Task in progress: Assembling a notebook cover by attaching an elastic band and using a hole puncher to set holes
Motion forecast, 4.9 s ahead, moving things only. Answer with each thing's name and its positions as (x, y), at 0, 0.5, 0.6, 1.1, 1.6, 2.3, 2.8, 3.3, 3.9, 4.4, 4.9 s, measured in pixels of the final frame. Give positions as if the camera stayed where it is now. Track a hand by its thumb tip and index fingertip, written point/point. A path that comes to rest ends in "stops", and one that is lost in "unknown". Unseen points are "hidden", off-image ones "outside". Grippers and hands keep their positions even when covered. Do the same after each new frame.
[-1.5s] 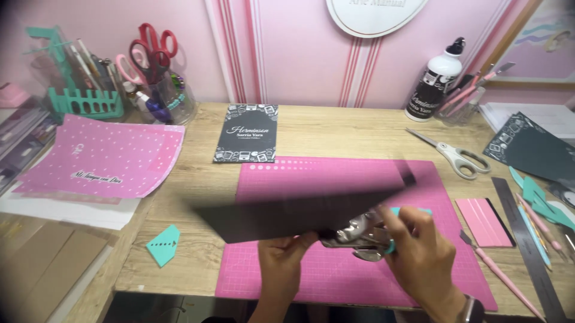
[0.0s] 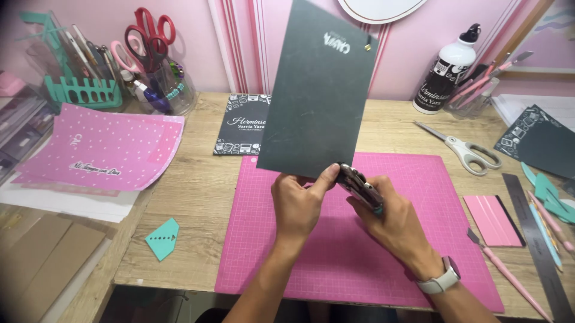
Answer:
dark green notebook cover with elastic band: (318, 92) (328, 95) (327, 99) (334, 98) (331, 94) (323, 100) (329, 104) (354, 151) (360, 169) (370, 159) (379, 163)
metal hole punch pliers with teal handles: (363, 191) (366, 197) (365, 201) (372, 201) (373, 191) (369, 197) (375, 208) (362, 244) (373, 268) (373, 259) (375, 266)
left hand: (337, 166)/(328, 168) (339, 174)/(335, 185) (336, 177)/(333, 192) (340, 177)/(339, 185) (346, 168)/(337, 170) (339, 176)/(330, 177) (338, 188)/(333, 189) (355, 250)/(356, 234) (360, 273)/(359, 258) (362, 258)/(365, 246) (367, 268)/(367, 252)
right hand: (352, 204)/(360, 187) (352, 212)/(360, 189) (352, 220)/(360, 183) (353, 212)/(367, 194) (355, 197)/(378, 200) (353, 203)/(370, 204) (365, 223)/(372, 205) (355, 269)/(364, 273) (365, 292)/(360, 283) (362, 283)/(366, 306) (357, 298)/(339, 291)

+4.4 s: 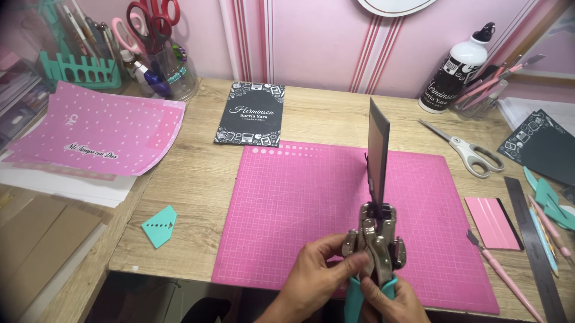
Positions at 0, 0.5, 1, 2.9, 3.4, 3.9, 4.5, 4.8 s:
dark green notebook cover with elastic band: (378, 157) (389, 162) (380, 159) (385, 154) (378, 150) (369, 146) (364, 146) (363, 145)
metal hole punch pliers with teal handles: (376, 258) (378, 266) (377, 262) (385, 257) (378, 250) (368, 241) stops
left hand: (367, 257)/(369, 244) (371, 268)/(371, 251) (372, 265)/(369, 259) unknown
right hand: (362, 281)/(364, 304) (357, 296)/(339, 289) (368, 288)/(343, 276) (369, 291)/(367, 277) unknown

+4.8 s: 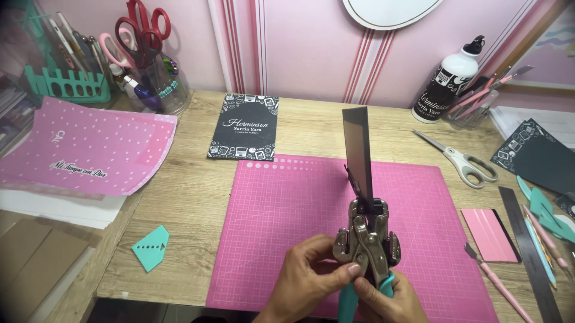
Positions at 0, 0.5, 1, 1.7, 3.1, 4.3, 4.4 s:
dark green notebook cover with elastic band: (358, 158) (357, 155) (353, 156) (353, 156) (347, 170) (395, 302) (394, 302)
metal hole punch pliers with teal handles: (368, 254) (364, 249) (363, 249) (366, 251) (366, 282) (382, 249) (382, 249)
left hand: (359, 267)/(355, 260) (356, 258)/(358, 249) (357, 250)/(356, 245) (360, 254)/(356, 250) (324, 181)/(311, 171) (327, 295)/(336, 302) (328, 297)/(335, 303)
right hand: (356, 280)/(347, 279) (354, 270)/(360, 291) (353, 273)/(363, 295) (344, 298)/(360, 291) (365, 310)/(360, 302) (458, 322)/(443, 318) (458, 320)/(444, 318)

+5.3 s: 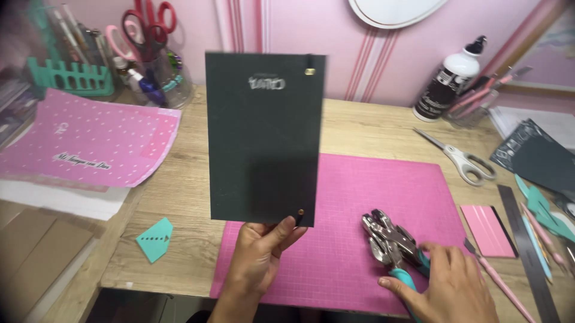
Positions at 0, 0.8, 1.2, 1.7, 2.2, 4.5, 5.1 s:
dark green notebook cover with elastic band: (265, 139) (288, 145) (290, 141) (282, 141) (279, 174) hidden outside
metal hole punch pliers with teal handles: (394, 251) (399, 255) (518, 216) (387, 235) (376, 242) outside outside
left hand: (292, 222)/(294, 214) (314, 229)/(315, 217) (317, 222)/(319, 213) (323, 223)/(323, 212) (325, 231)/(324, 220) unknown
right hand: (384, 282)/(424, 244) (417, 276)/(425, 269) (468, 238)/(467, 227) (389, 255)/(410, 213) (383, 260)/(404, 214) outside outside

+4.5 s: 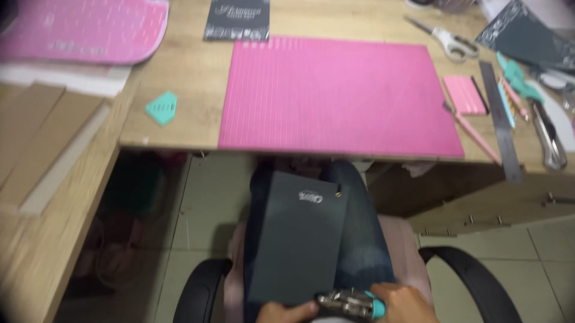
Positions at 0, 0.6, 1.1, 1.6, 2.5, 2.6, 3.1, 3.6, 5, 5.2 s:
dark green notebook cover with elastic band: hidden (304, 254) (291, 263) (294, 282) outside outside outside outside (299, 316) outside
metal hole punch pliers with teal handles: (355, 305) (349, 315) (379, 318) (381, 275) (370, 285) (370, 283) (377, 285) (365, 291) outside outside
right hand: (362, 306)/(372, 301) outside outside/(371, 309) (369, 315)/(347, 284) (411, 312)/(395, 258) (407, 306)/(395, 255) (414, 307)/(404, 259) (402, 301)/(390, 258) outside/(441, 290) (431, 320)/(440, 294)

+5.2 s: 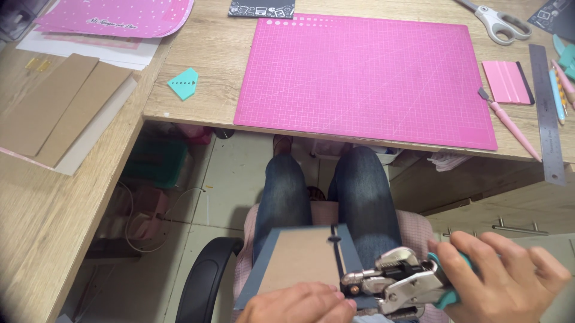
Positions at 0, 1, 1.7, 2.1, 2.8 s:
dark green notebook cover with elastic band: (301, 265) (298, 262) (301, 226) (359, 128) (383, 67)
metal hole punch pliers with teal handles: (406, 285) (358, 266) (449, 245) (528, 47) (538, 124)
left hand: (345, 315)/(354, 305) (331, 231)/(342, 231) (332, 183)/(356, 171) (370, 36)/(379, 17) outside
right hand: (433, 267)/(445, 246) (359, 278)/(366, 276) (484, 241)/(462, 241) (536, 76)/(489, 67) outside/(537, 123)

